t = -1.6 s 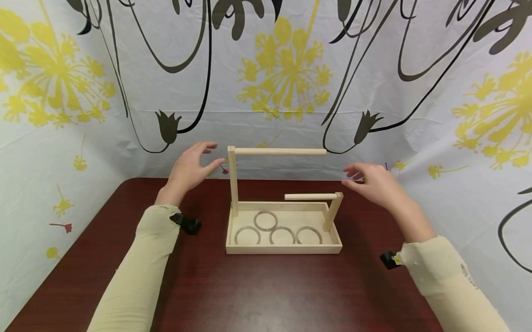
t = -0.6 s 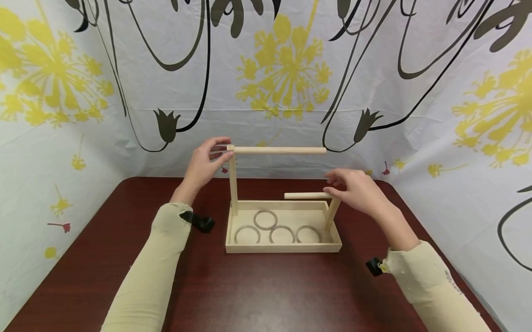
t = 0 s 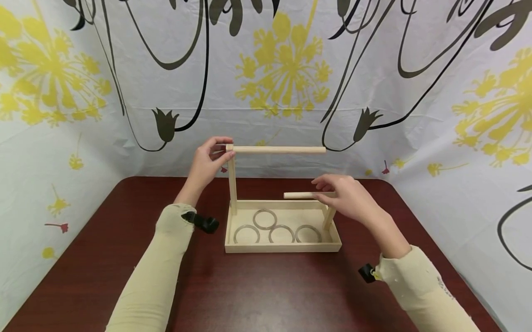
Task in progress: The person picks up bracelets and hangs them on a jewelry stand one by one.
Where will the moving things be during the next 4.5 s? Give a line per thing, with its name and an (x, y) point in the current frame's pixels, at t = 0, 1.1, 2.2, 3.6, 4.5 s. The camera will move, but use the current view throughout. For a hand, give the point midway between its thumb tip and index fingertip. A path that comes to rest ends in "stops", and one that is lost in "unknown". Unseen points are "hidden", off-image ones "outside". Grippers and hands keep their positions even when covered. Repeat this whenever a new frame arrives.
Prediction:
right hand: (317, 191) (305, 199) (284, 215) (274, 217) (272, 212)

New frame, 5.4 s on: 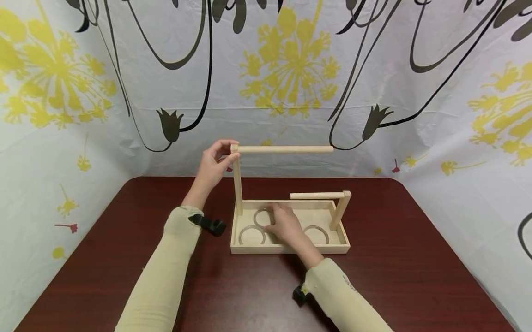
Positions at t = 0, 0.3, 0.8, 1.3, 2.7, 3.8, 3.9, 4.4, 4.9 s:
translucent pale pink bangle bracelet: (266, 219) (265, 217) (260, 213) (253, 211) (262, 190) (277, 180) (278, 178) (284, 176) (289, 173)
right hand: (270, 218) (268, 217) (265, 211) (257, 209) (267, 190) (283, 178) (284, 178) (290, 175) (294, 173)

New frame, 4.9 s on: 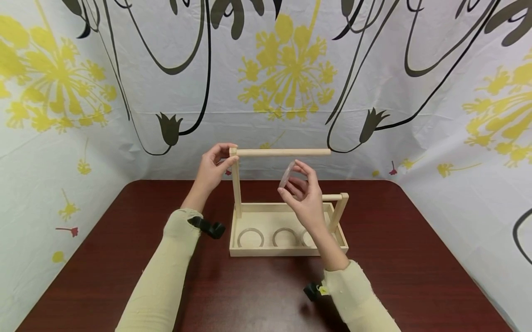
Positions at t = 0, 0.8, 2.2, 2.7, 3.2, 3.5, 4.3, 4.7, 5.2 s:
translucent pale pink bangle bracelet: (287, 175) (298, 172) (313, 169) (319, 167) (326, 163) (330, 160) (329, 156) (326, 153) (323, 152)
right hand: (292, 175) (303, 172) (319, 169) (325, 166) (332, 162) (335, 159) (335, 154) (333, 153) (330, 154)

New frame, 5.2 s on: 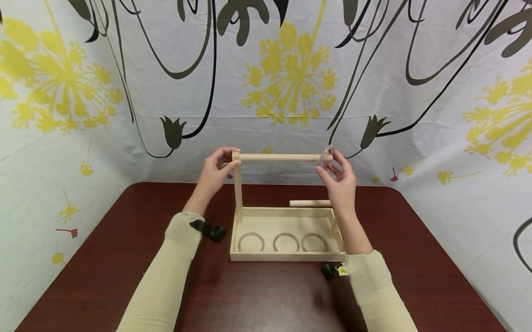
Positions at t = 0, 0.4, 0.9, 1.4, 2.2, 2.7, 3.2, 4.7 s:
translucent pale pink bangle bracelet: (325, 157) (323, 158) (320, 160) (312, 160) (307, 161) (302, 162) (300, 162) (297, 165)
right hand: (331, 159) (328, 160) (322, 161) (315, 163) (311, 165) (307, 165) stops

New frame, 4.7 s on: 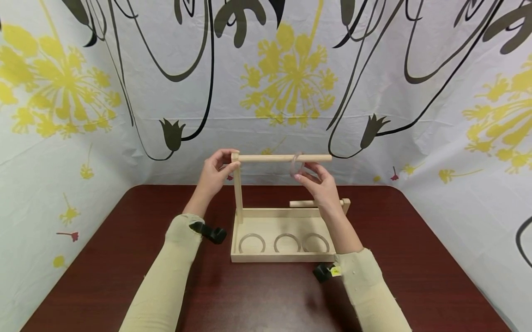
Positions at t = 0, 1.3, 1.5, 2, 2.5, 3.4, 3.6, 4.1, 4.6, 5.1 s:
right hand: (305, 168) (312, 172) (311, 173) (310, 175) (305, 179) (285, 191) (281, 194) (269, 202) (259, 218) (257, 227)

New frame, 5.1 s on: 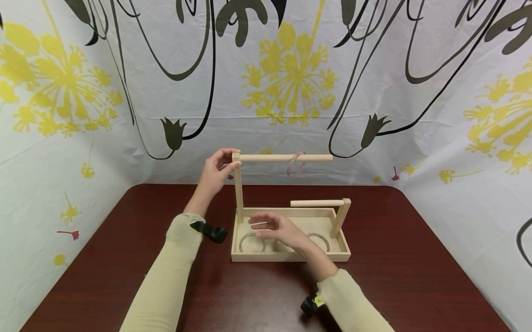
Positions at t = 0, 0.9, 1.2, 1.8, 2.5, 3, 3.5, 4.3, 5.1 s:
translucent pale pink bangle bracelet: (252, 243) (252, 243) (252, 243) (252, 243) (250, 240) (249, 237) (249, 235) (247, 233) (243, 228)
right hand: (257, 226) (257, 238) (257, 239) (254, 240) (254, 239) (253, 236) (252, 233) (249, 231) (245, 226)

